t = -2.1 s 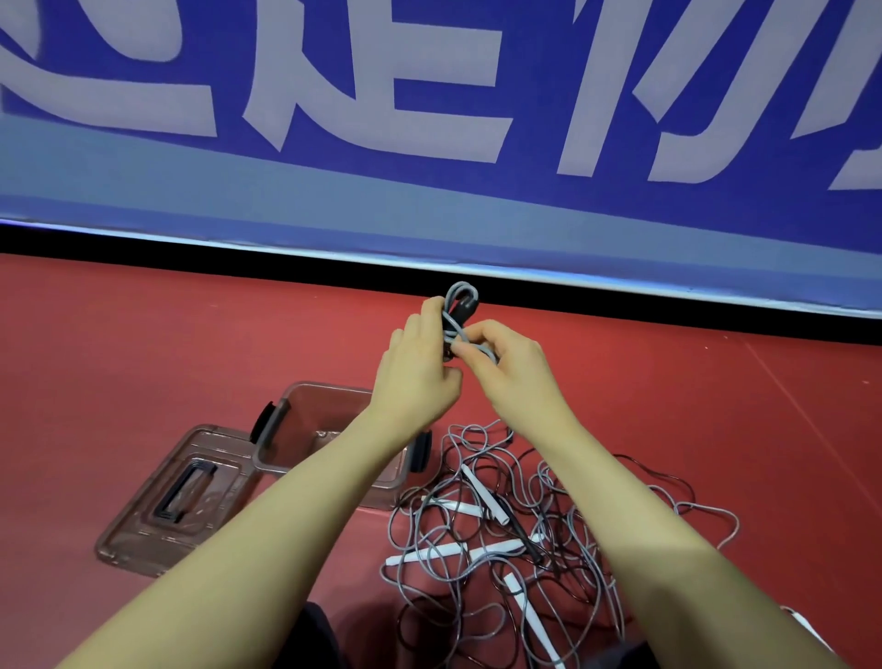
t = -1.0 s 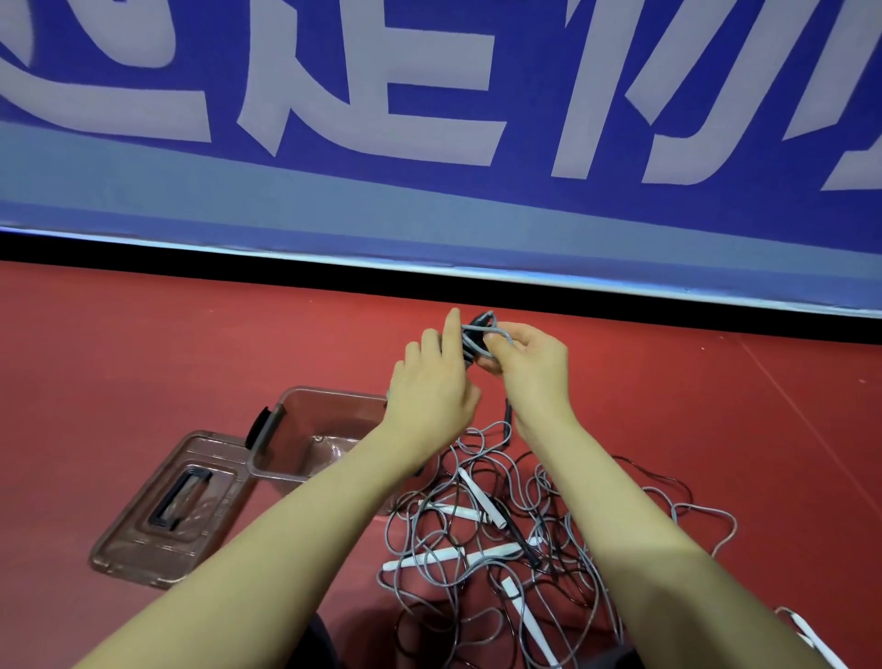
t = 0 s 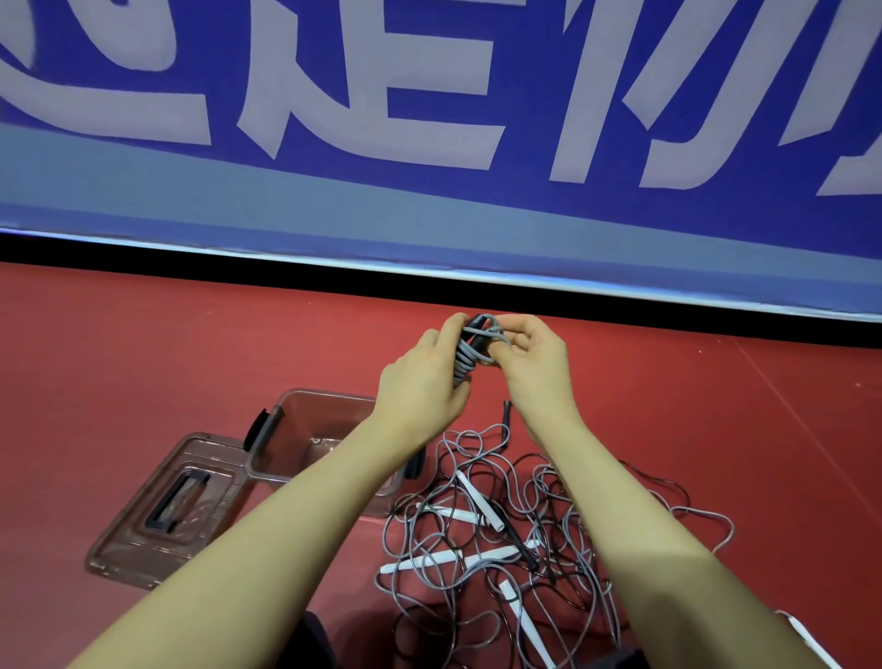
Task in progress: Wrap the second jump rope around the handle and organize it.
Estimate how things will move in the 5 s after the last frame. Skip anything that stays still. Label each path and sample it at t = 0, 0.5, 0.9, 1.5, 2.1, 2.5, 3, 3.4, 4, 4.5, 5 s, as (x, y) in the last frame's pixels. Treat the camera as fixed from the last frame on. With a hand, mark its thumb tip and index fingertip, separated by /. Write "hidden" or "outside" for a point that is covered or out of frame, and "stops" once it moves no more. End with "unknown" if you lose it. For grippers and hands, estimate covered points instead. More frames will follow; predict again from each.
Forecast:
gray jump rope with black handles: (467, 356) (462, 347) (459, 346) (459, 361) (449, 346) (443, 347) (458, 358) (465, 350) (453, 369) stops
left hand: (465, 375)/(464, 312) (476, 321)/(459, 357) (472, 321)/(457, 358) (463, 313)/(460, 352) (488, 327)/(447, 350) (481, 328)/(438, 350) (487, 364)/(457, 339) (448, 369)/(438, 331) (425, 388)/(429, 366) (421, 381)/(425, 363) (427, 385)/(440, 328)
right hand: (496, 349)/(488, 324) (489, 344)/(479, 327) (481, 339)/(471, 316) (474, 341)/(480, 331) (487, 343)/(497, 342) (491, 354)/(481, 346) (479, 343)/(490, 337) (480, 344)/(490, 343) (485, 353)/(479, 348) (476, 323)/(463, 330) (480, 321)/(465, 331)

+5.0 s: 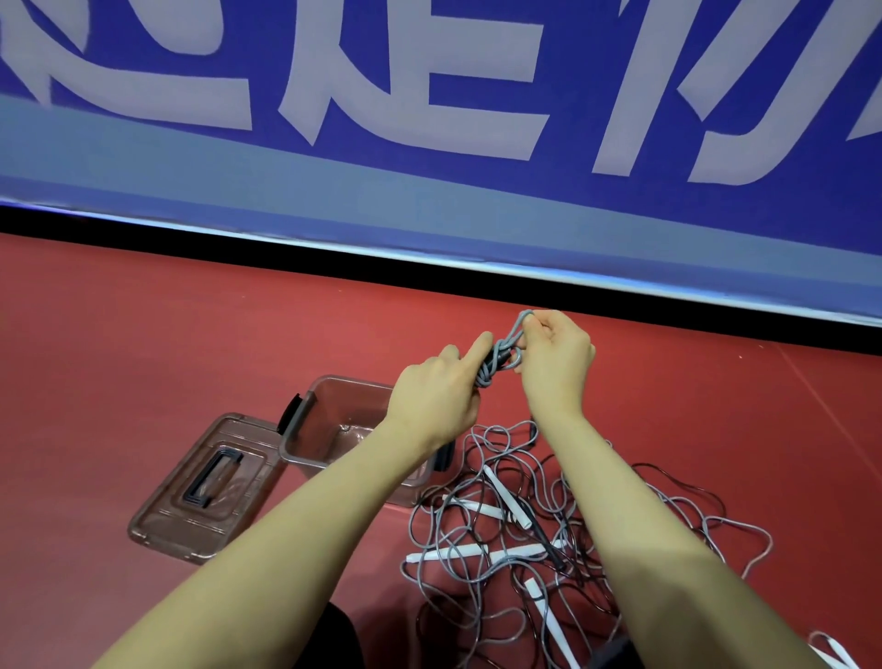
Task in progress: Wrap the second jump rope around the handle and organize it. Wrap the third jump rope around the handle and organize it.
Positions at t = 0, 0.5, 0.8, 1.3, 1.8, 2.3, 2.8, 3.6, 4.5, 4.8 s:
gray jump rope with black handles: (492, 364) (460, 358) (424, 368) (387, 381) (384, 386) (324, 424) (267, 468) (273, 503) (280, 514) (280, 514)
left hand: (470, 380)/(485, 323) (459, 365)/(462, 332) (440, 368)/(436, 337) (414, 382)/(392, 374) (395, 395)/(381, 381) (346, 419)/(339, 426) (287, 467)/(288, 467) (288, 504)/(280, 502) (430, 510)/(432, 515) (467, 506)/(483, 487)
right hand: (527, 317)/(513, 327) (489, 333)/(478, 330) (468, 344)/(457, 343) (433, 350)/(427, 363) (411, 381)/(413, 396) (362, 393)/(360, 394) (319, 488)/(302, 487) (299, 527)/(290, 518) (468, 517)/(460, 512) (473, 517)/(477, 512)

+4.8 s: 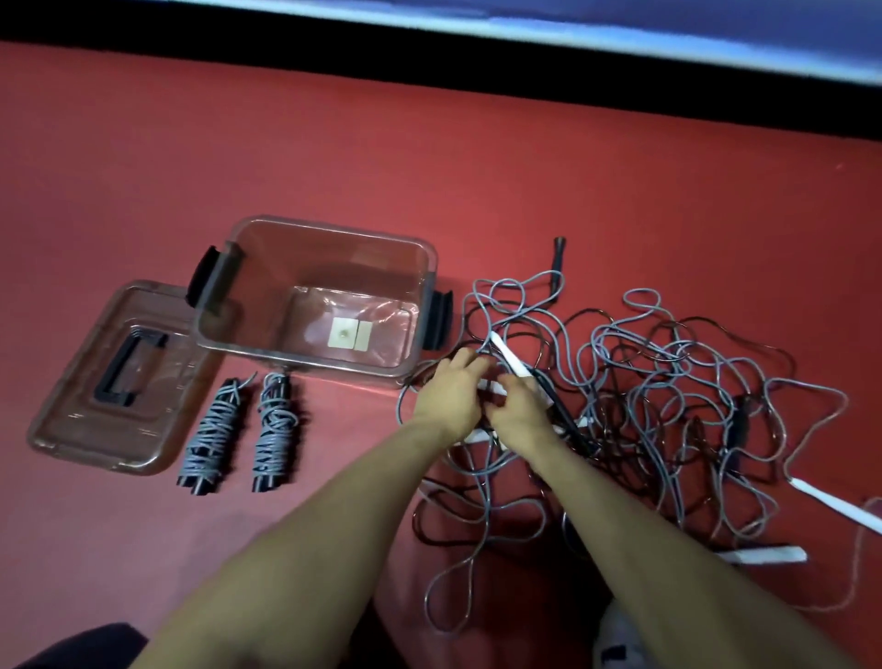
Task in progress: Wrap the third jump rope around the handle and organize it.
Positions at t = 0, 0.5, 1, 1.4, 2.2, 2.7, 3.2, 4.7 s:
dark brown jump rope: (572, 430) (518, 359) (579, 218) hidden (738, 100) (601, 82) (634, 128) (655, 170)
left hand: (472, 393)/(492, 367) (497, 347)/(498, 347) (615, 50)/(622, 65) unknown
right hand: (479, 404)/(484, 395) (524, 367)/(518, 361) (618, 242)/(601, 213) (668, 103)/(659, 94) outside (568, 261)/(561, 205) (637, 143)/(616, 195) outside

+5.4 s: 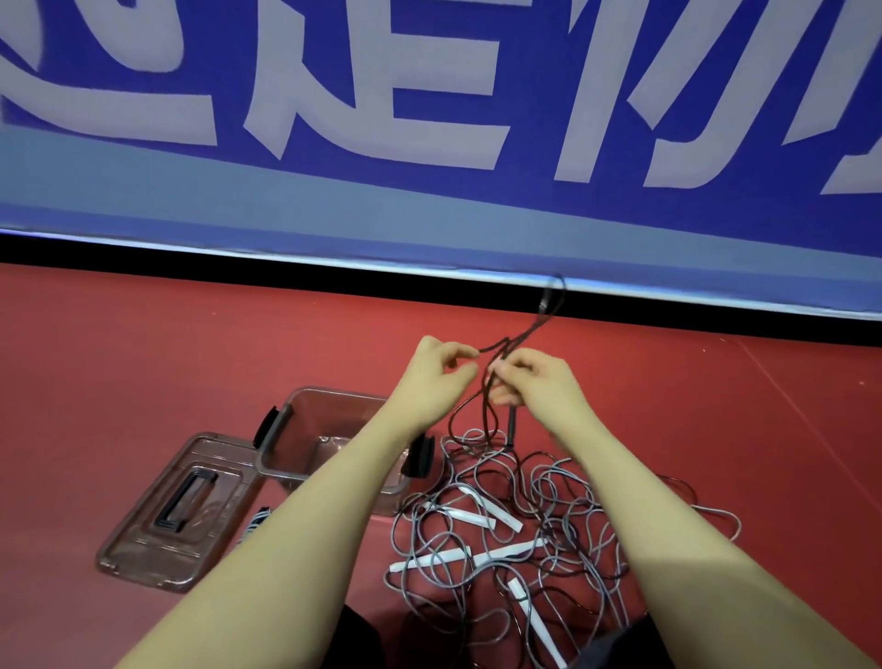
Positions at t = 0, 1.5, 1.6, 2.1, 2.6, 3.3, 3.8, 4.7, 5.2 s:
dark brown jump rope: (493, 361) (487, 368) (492, 369) (499, 347) (495, 367) (464, 380) (485, 383) (479, 387) (508, 379)
left hand: (477, 362)/(483, 352) (467, 324)/(461, 320) (462, 335)/(448, 331) (484, 378)/(488, 372) (490, 351)/(488, 360) (442, 323)/(450, 320) (475, 373)/(475, 377) (457, 333)/(469, 328) (509, 378)/(510, 385)
right hand: (495, 365)/(491, 374) (495, 389)/(490, 398) (496, 377)/(489, 384) (543, 310)/(532, 312) (523, 343)/(510, 339) (470, 379)/(463, 379) (530, 309)/(524, 303) (489, 368)/(479, 378) (525, 311)/(510, 313)

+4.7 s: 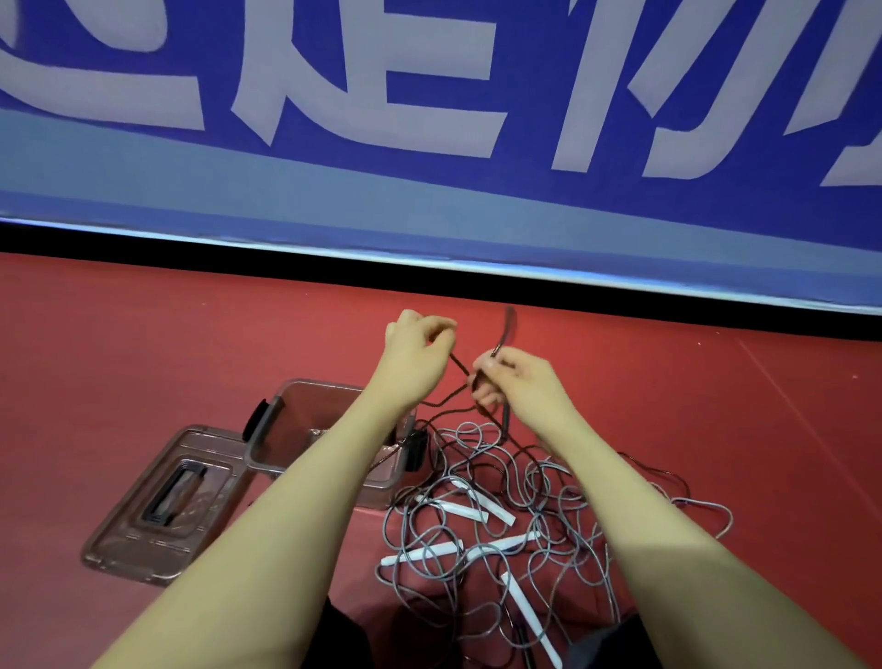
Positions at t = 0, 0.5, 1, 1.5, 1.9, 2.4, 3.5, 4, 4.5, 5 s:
dark brown jump rope: (471, 382) (501, 373) (506, 377) (473, 363) (494, 375) (485, 379) (464, 369) (466, 378) (465, 379) (454, 390)
left hand: (449, 326)/(461, 321) (502, 372)/(503, 380) (516, 379)/(511, 387) (474, 308)/(467, 326) (487, 386)/(489, 372) (482, 338)/(471, 354) (464, 330)/(469, 361) (481, 312)/(477, 343) (474, 386)/(455, 399) (458, 333)/(459, 344)
right hand: (481, 363)/(471, 373) (519, 304)/(504, 306) (528, 304)/(509, 306) (481, 412)/(483, 404) (512, 321)/(519, 328) (507, 379)/(495, 369) (528, 321)/(518, 328) (455, 395)/(451, 391) (521, 323)/(502, 341) (469, 385)/(462, 376)

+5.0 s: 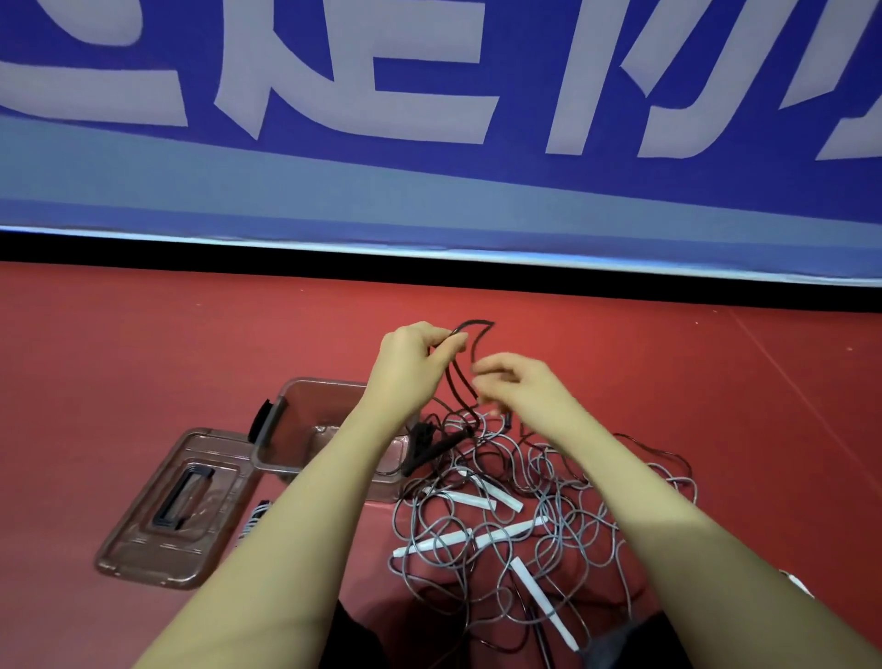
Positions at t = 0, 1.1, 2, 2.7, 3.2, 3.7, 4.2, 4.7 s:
dark brown jump rope: (462, 386) (486, 364) (475, 343) (465, 337) (467, 336) (448, 316) (456, 346) (469, 347)
left hand: (463, 329)/(464, 340) (481, 372)/(491, 325) (464, 356)/(470, 301) (470, 335)/(467, 344) (468, 337)/(459, 350) (491, 301)/(460, 310) (452, 305)/(453, 316) (461, 298)/(462, 310)
right hand: (475, 380)/(468, 371) (509, 342)/(514, 364) (491, 331)/(489, 358) (493, 319)/(485, 343) (487, 337)/(490, 351) (488, 343)/(486, 380) (492, 333)/(487, 377) (530, 327)/(515, 372)

